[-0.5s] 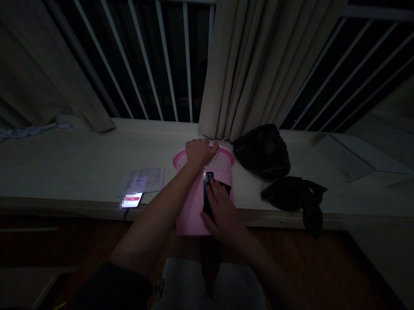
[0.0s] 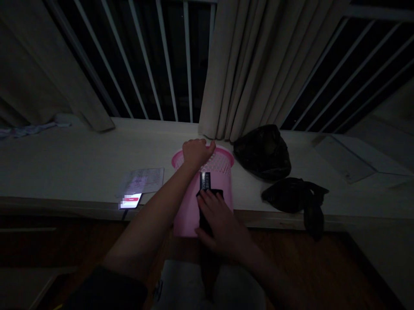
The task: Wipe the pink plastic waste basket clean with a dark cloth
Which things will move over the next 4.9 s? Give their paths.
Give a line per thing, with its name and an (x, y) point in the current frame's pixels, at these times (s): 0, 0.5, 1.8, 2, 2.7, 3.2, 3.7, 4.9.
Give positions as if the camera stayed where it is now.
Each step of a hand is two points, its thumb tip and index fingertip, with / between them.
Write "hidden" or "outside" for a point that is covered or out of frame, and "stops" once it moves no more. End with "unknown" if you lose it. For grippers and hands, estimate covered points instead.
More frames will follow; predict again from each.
dark cloth: (210, 212) (207, 214) (214, 193) (212, 210) (213, 205) (207, 209) (216, 205) (218, 205)
right hand: (200, 222)/(199, 192) (212, 208)/(207, 203) (226, 185)/(210, 178) (225, 193)/(210, 186) (223, 193)/(215, 181) (221, 199)/(210, 187) (226, 201)/(215, 190) (212, 196)/(212, 207)

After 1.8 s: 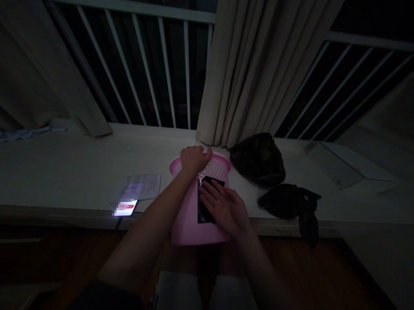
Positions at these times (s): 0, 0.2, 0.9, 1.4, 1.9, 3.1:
dark cloth: (212, 200) (210, 218) (210, 213) (205, 217) (213, 212) (216, 213)
right hand: (223, 192)/(208, 185) (222, 201)/(208, 193) (221, 200)/(212, 188) (219, 207)/(207, 194) (224, 209)/(213, 197) (209, 203)/(209, 215)

